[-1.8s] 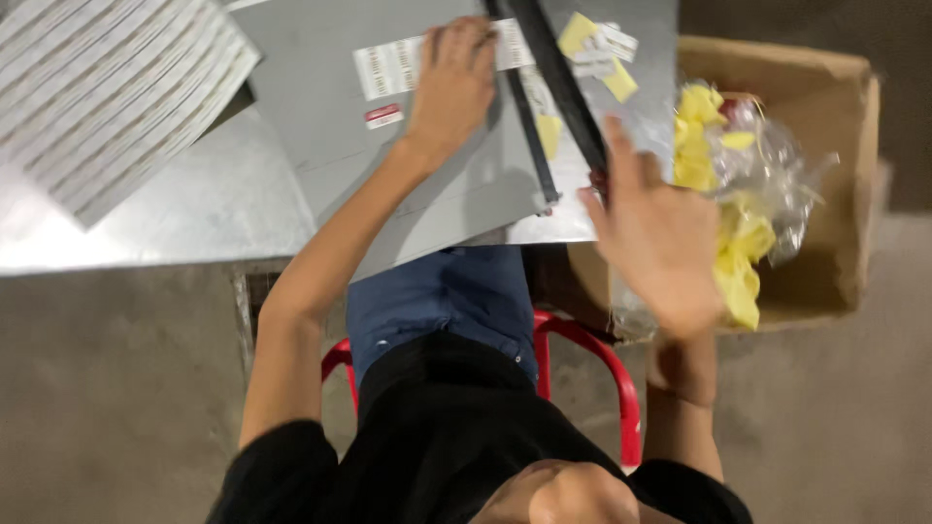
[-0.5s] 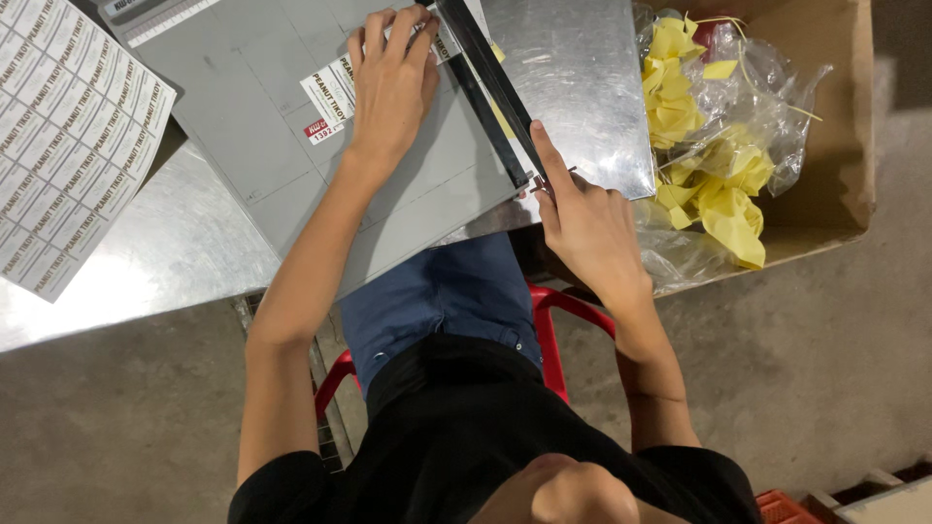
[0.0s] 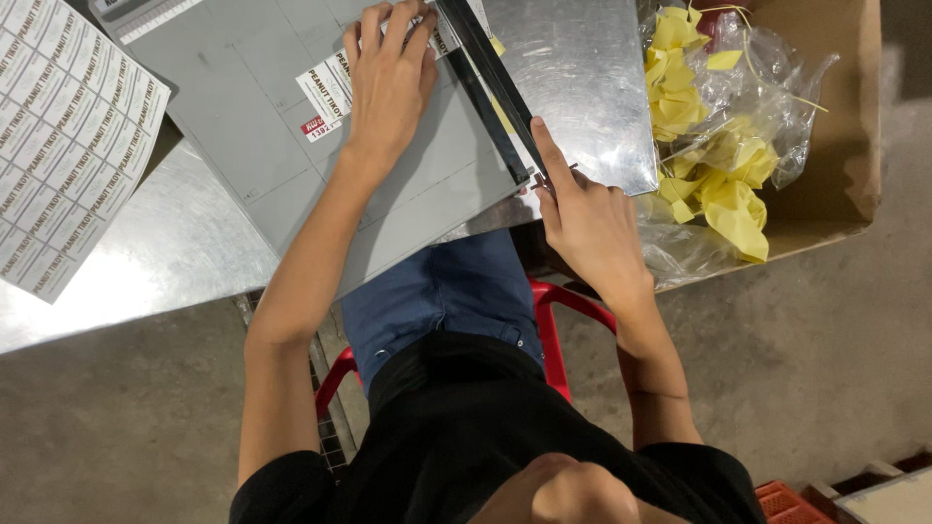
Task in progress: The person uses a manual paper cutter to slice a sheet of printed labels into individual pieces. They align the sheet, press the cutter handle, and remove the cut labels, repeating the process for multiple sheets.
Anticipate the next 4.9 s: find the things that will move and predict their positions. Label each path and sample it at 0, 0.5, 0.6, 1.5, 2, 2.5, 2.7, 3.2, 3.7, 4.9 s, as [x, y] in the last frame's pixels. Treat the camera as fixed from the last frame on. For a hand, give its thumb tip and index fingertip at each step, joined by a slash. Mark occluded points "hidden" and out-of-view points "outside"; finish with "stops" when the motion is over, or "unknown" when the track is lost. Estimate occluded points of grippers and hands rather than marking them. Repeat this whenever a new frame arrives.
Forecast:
paper cutter blade arm with red handle: [507, 96] [510, 99] [510, 99] [511, 101] [520, 90] [513, 92] [512, 96] [516, 97] [518, 96] [483, 77]
strip of printed labels: [376, 65] [377, 64] [376, 64] [378, 60] [383, 49] [392, 54] [392, 52] [393, 51] [395, 47] [407, 64]
left hand: [427, 55]/[432, 16] [422, 56]/[434, 20] [422, 57]/[433, 19] [428, 53]/[432, 15] [421, 44]/[428, 31] [432, 45]/[436, 28] [434, 44]/[439, 28] [432, 43]/[439, 26] [437, 41]/[443, 26] [435, 69]/[438, 46]
right hand: [543, 193]/[544, 116] [543, 194]/[545, 117] [543, 194]/[544, 118] [540, 195]/[547, 120] [547, 177]/[553, 99] [541, 184]/[547, 109] [539, 186]/[546, 113] [541, 186]/[547, 114] [542, 187]/[549, 114] [549, 191]/[557, 115]

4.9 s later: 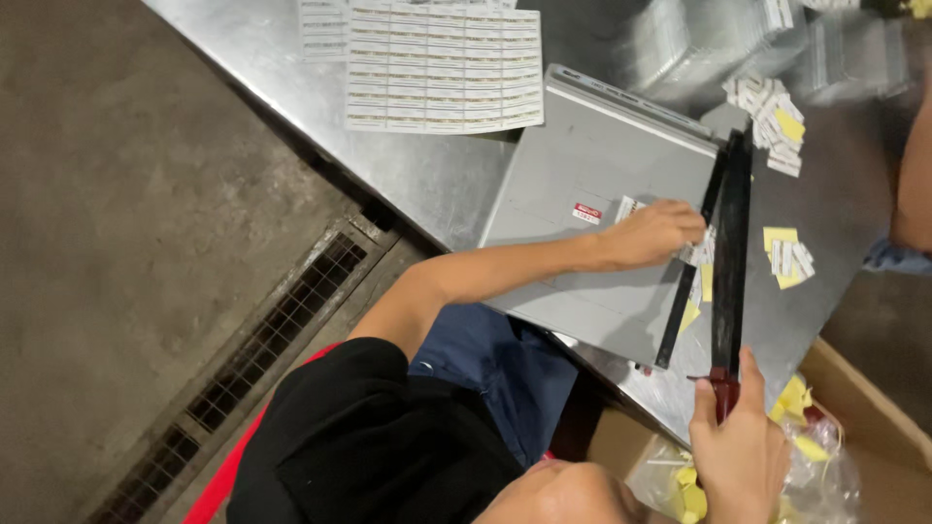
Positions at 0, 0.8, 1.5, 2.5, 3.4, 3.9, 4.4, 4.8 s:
paper cutter blade arm with red handle: [730, 284] [755, 310] [747, 307] [741, 309] [767, 307] [761, 311] [738, 317] [738, 317]
strip of printed labels: [664, 230] [709, 234] [707, 234] [706, 236] [721, 244] stops
left hand: [677, 249]/[695, 241] [704, 245]/[721, 236] [704, 245]/[716, 234] [706, 245]/[717, 235] [709, 237]/[720, 232] [709, 246]/[723, 240] stops
right hand: [703, 385]/[753, 348] [710, 375]/[765, 340] [702, 371]/[759, 338] [698, 374]/[753, 340] [727, 375]/[777, 338] [716, 375]/[766, 341] [779, 348]/[807, 336] [775, 258]/[788, 261]

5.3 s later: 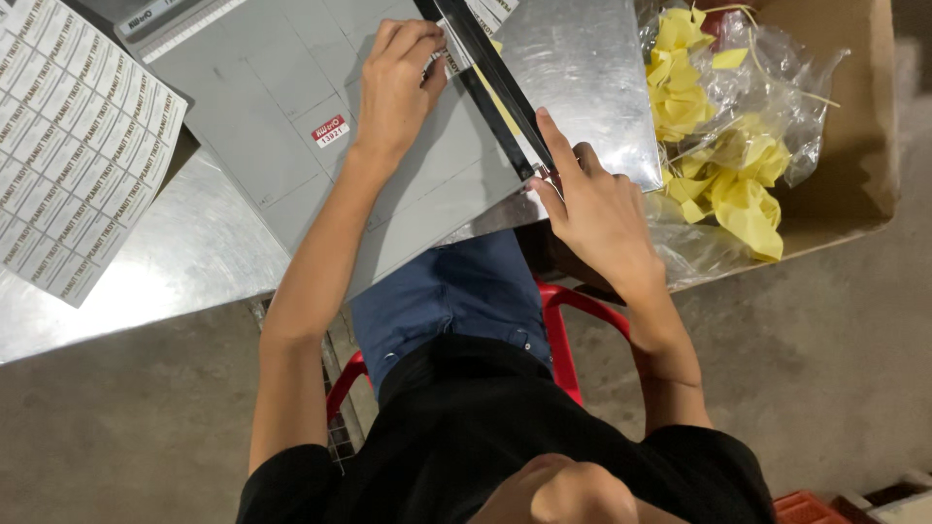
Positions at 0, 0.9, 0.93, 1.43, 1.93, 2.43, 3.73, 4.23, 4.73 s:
right hand: [532, 182]/[544, 107] [530, 188]/[541, 114] [531, 188]/[541, 114] [559, 127]/[563, 62] [515, 2]/outside [549, 178]/[553, 108] [552, 189]/[550, 129] stops

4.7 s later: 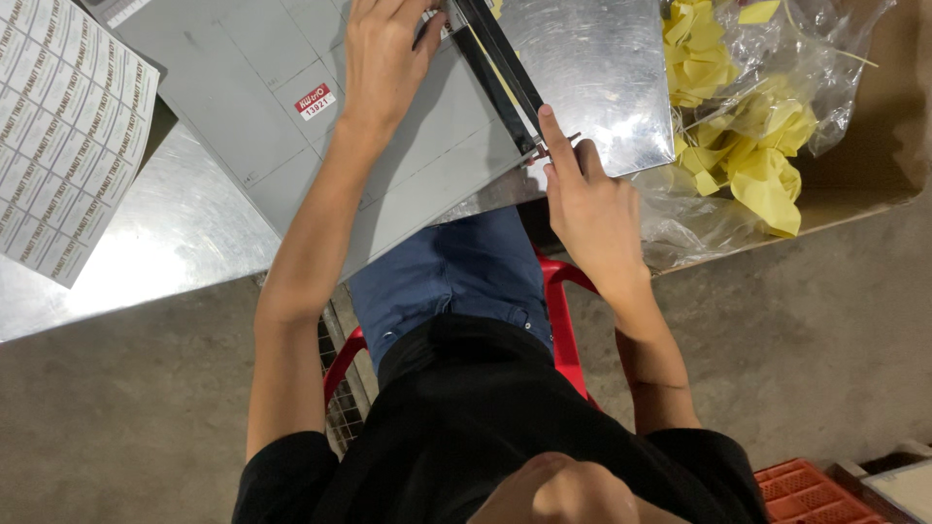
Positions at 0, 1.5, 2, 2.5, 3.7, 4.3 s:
paper cutter blade arm with red handle: [520, 82] [449, 72] stops
Peanut Tikoy label sheet: [52, 122] [87, 118] [79, 130] [92, 115] hidden [131, 187]
left hand: [437, 23]/[432, 10] [116, 96]/[68, 80] [90, 100]/[43, 92] [63, 74]/[16, 72] unknown
right hand: [548, 174]/[548, 111] [555, 17]/outside [655, 66]/[660, 26] [675, 116]/[697, 82] [432, 329]/[408, 314] [194, 277]/[203, 234]

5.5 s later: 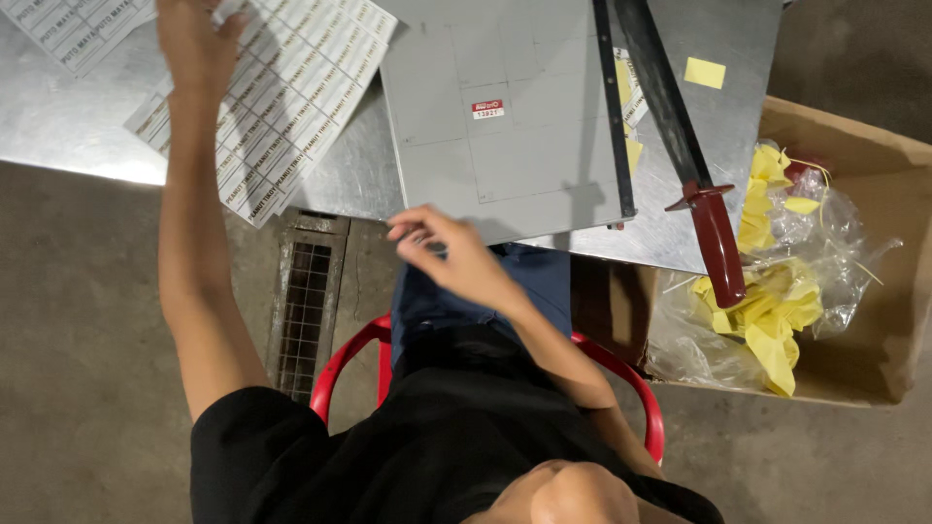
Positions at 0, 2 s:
Peanut Tikoy label sheet: [277, 87] [484, 100]
Peanut Tikoy label sheet: [240, 114] [265, 43]
left hand: [240, 19]/outside [537, 70]/[544, 25]
right hand: [404, 250]/[394, 227] [715, 60]/[696, 60]

